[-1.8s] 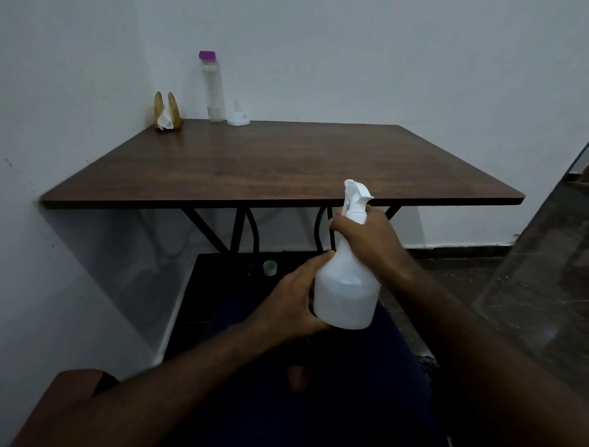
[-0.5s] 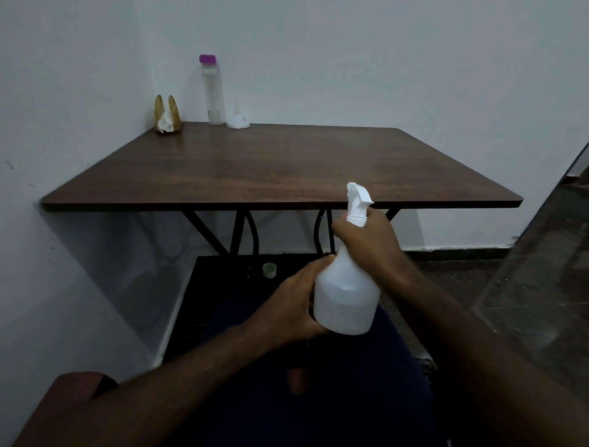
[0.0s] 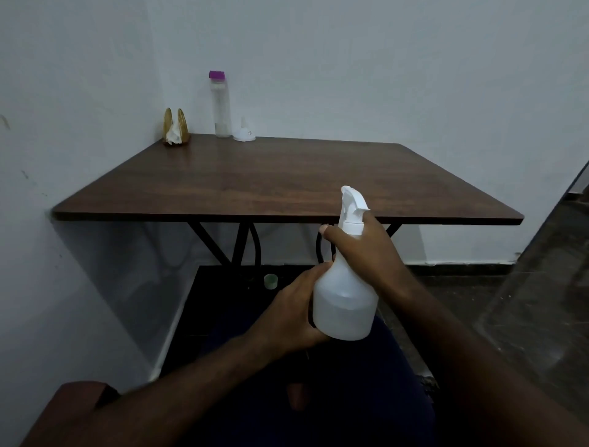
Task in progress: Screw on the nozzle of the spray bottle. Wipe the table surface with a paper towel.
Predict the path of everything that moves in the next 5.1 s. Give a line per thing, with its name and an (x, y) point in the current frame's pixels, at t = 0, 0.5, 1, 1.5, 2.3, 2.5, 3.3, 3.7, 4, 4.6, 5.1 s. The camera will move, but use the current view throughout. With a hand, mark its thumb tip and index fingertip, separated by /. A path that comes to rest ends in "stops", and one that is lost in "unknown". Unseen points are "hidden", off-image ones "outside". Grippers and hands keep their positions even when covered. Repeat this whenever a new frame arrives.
white plastic spray bottle: (346, 279) (319, 225) (298, 187) (287, 121) (282, 101) (280, 101) (275, 108) (275, 110) (268, 104) stops
left hand: (348, 327)/(335, 258) (329, 289)/(309, 211) (320, 244)/(282, 195) (299, 174)/(276, 140) (267, 138)/(267, 133) (269, 138)/(268, 136) (277, 139)/(276, 144) (278, 140)/(276, 146) (273, 137)/(272, 137) (237, 136)/(237, 140) (160, 136)/(161, 138)
right hand: (323, 224)/(343, 220) (308, 185)/(317, 175) (278, 219)/(286, 196) (273, 160)/(278, 144) (274, 123)/(287, 111) (274, 125)/(285, 112) (272, 134)/(286, 118) (272, 134)/(286, 119) (270, 133)/(297, 121) (253, 151)/(254, 150) (189, 130)/(193, 134)

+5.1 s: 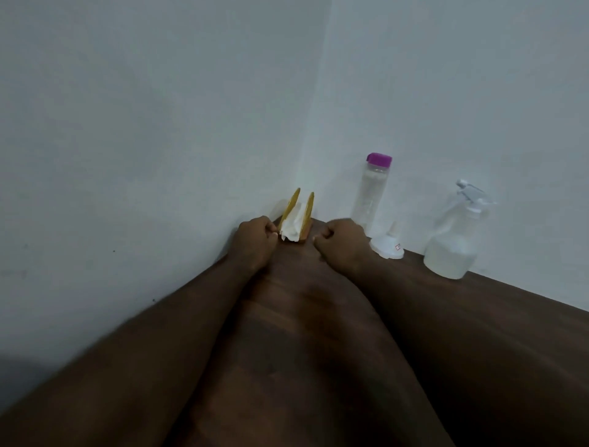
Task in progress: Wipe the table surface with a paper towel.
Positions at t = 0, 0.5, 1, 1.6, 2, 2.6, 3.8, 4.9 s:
white paper towel: hidden hidden (299, 212) (298, 214) (306, 213) (310, 212) (407, 273) outside
left hand: (274, 231)/(274, 232) (279, 224)/(276, 228) (282, 211)/(279, 207) (288, 212)/(286, 215) (283, 210)/(283, 216) (301, 228)/(287, 227) (385, 255)/(388, 262) (540, 425)/(502, 412)
right hand: (319, 238)/(324, 249) (294, 219)/(299, 219) (302, 196)/(308, 200) (303, 195)/(310, 204) (322, 193)/(321, 199) (326, 186)/(326, 195) (439, 220)/(440, 231) outside

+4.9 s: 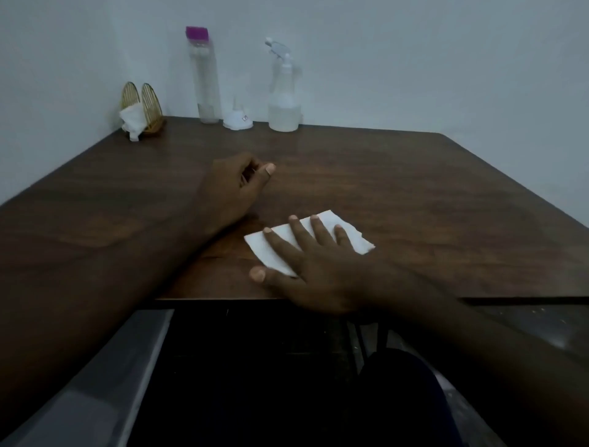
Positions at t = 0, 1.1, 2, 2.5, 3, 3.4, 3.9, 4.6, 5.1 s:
white paper towel: (308, 241) (439, 256) (402, 248) (340, 231) (308, 208) (287, 194) (263, 181) (257, 153) (278, 135)
left hand: (273, 163)/(267, 171) (293, 168)/(286, 178) (369, 173)/(357, 185) (301, 128)/(303, 154) (243, 128)/(248, 155) (217, 113)/(228, 142) (201, 109)/(223, 132) (208, 107)/(222, 130) (242, 135)/(245, 136)
right hand: (257, 272)/(266, 227) (397, 257)/(398, 226) (376, 267)/(363, 231) (314, 254)/(305, 221) (274, 217)/(274, 196) (255, 210)/(257, 192) (230, 198)/(233, 179) (227, 161)/(225, 154) (256, 142)/(258, 138)

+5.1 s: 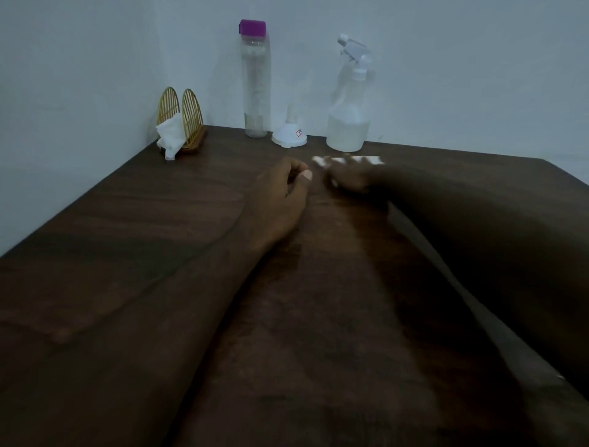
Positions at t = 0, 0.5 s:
white paper towel: (348, 163) (371, 187)
left hand: (308, 169)/(311, 169) (296, 146)/(298, 168)
right hand: (320, 173)/(319, 163) (333, 196)/(325, 180)

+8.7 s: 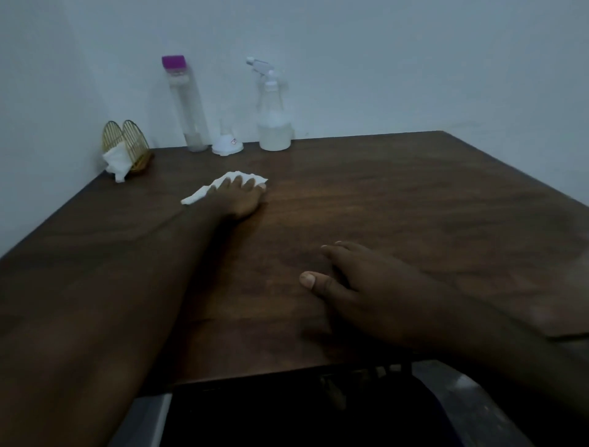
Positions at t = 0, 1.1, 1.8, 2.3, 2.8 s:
white paper towel: (225, 187) (318, 286) (481, 351) outside outside
left hand: (264, 188)/(258, 181) (414, 307)/(358, 251) unknown
right hand: (301, 271)/(310, 251) (430, 342)/(423, 279) outside outside outside

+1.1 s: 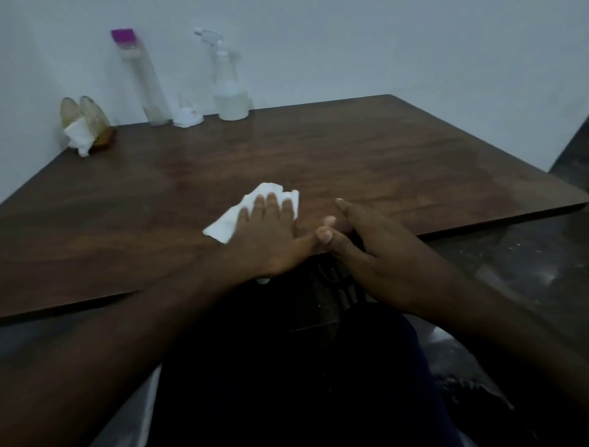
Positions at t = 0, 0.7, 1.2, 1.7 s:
white paper towel: (255, 216) (368, 239) (482, 263) (513, 357)
right hand: (320, 227)/(329, 195) (464, 211)/(474, 175) (463, 291)/(470, 208) (560, 332)/(531, 337)

